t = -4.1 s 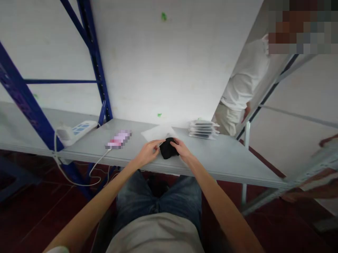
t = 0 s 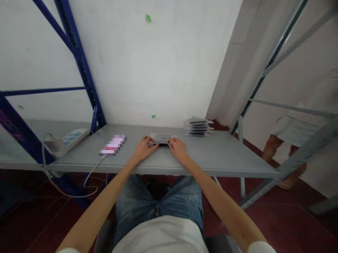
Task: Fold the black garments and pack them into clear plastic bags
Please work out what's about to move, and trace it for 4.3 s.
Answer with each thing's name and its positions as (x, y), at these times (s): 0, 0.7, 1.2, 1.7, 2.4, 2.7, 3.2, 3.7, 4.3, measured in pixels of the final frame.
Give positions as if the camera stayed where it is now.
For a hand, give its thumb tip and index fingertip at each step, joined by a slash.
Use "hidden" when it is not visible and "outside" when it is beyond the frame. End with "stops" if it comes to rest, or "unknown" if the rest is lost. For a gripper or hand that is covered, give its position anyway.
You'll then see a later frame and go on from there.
black folded garment: (163, 142) (167, 142) (175, 137) (167, 138) stops
clear plastic bag: (163, 140) (167, 140) (175, 137) (167, 138) stops
left hand: (156, 144)/(153, 143) (148, 143)/(149, 141) (154, 137)/(154, 141) (156, 140)/(153, 140) (154, 142)/(152, 139) (156, 153)/(153, 146) stops
right hand: (170, 145)/(168, 143) (153, 146)/(151, 145) (184, 143)/(183, 145) (171, 146)/(170, 147) (180, 146)/(180, 145) (178, 151)/(177, 143) (175, 153)/(175, 146) (173, 154)/(173, 147) (171, 155)/(172, 148)

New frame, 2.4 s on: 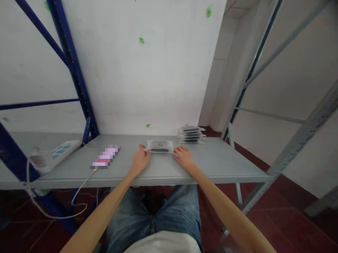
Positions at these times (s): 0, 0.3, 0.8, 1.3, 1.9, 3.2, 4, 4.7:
left hand: (149, 152)/(147, 149) (151, 163)/(148, 156) (151, 164)/(149, 155) (151, 164)/(151, 157) stops
right hand: (175, 154)/(175, 154) (173, 160)/(172, 152) (170, 162)/(170, 155) (168, 163)/(168, 156) stops

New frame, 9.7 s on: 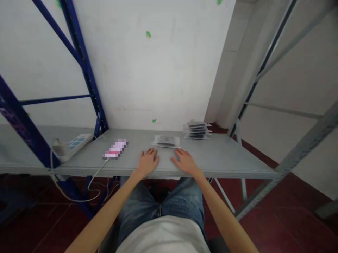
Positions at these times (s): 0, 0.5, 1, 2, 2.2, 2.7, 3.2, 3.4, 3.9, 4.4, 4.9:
black folded garment: (167, 142) (167, 142) (167, 142) (166, 137) (173, 116) (195, 124) hidden hidden hidden hidden hidden
clear plastic bag: (167, 141) (167, 141) (167, 141) (166, 137) (172, 116) (194, 122) stops
right hand: (171, 158)/(173, 151) (171, 158)/(173, 151) (171, 158)/(173, 151) (170, 138)/(165, 136) (180, 119)/(175, 114) (200, 127)/(196, 122) (172, 152)/(173, 145) (169, 156)/(170, 148) stops

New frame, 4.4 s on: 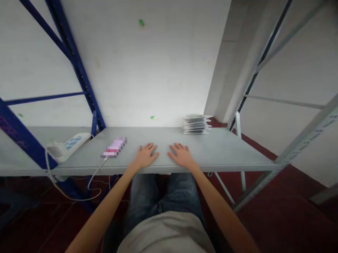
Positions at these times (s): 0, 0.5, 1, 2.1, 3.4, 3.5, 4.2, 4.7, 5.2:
clear plastic bag: (196, 117) (196, 117) (196, 117) (196, 117) (196, 117) (196, 117) (196, 117) (192, 118) (153, 146)
stack of bagged black garments: (196, 125) (196, 125) (196, 125) (196, 125) (196, 125) (196, 125) (196, 125) (192, 125) (187, 128)
left hand: (158, 153)/(157, 146) (158, 153)/(157, 147) (158, 154)/(157, 147) (158, 153)/(157, 147) (141, 140)/(135, 137) (141, 140)/(134, 136) (147, 148)/(147, 149) (146, 148)/(147, 149) (151, 150)/(152, 142)
right hand: (168, 154)/(170, 146) (169, 153)/(171, 146) (169, 153)/(171, 146) (169, 153)/(171, 146) (169, 153)/(171, 146) (169, 153)/(171, 146) (185, 134)/(186, 125) (199, 121)/(196, 117) (163, 149)/(157, 143)

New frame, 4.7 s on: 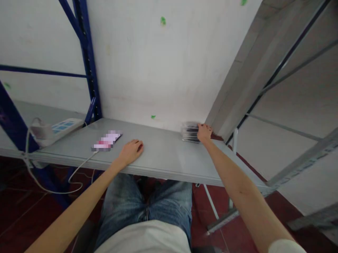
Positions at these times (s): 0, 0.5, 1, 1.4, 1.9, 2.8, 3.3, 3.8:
black folded garment: hidden (150, 147) (148, 148) (147, 146) (163, 145) (164, 151) (165, 154) (185, 155)
clear plastic bag: (193, 126) (150, 146) (146, 146) (146, 146) (163, 145) (164, 151) (165, 154) (158, 145)
left hand: (142, 147)/(142, 148) (148, 151)/(150, 142) (158, 156)/(159, 151) (160, 156)/(160, 156) (147, 145)/(146, 146) (159, 166)/(160, 151) (160, 166)/(163, 157) (147, 149)/(150, 150)
right hand: (201, 130)/(198, 125) (160, 152)/(154, 145) (163, 155)/(159, 154) (161, 155)/(161, 153) (179, 147)/(178, 149) (167, 153)/(168, 152) (169, 154)/(168, 153) (192, 153)/(193, 154)

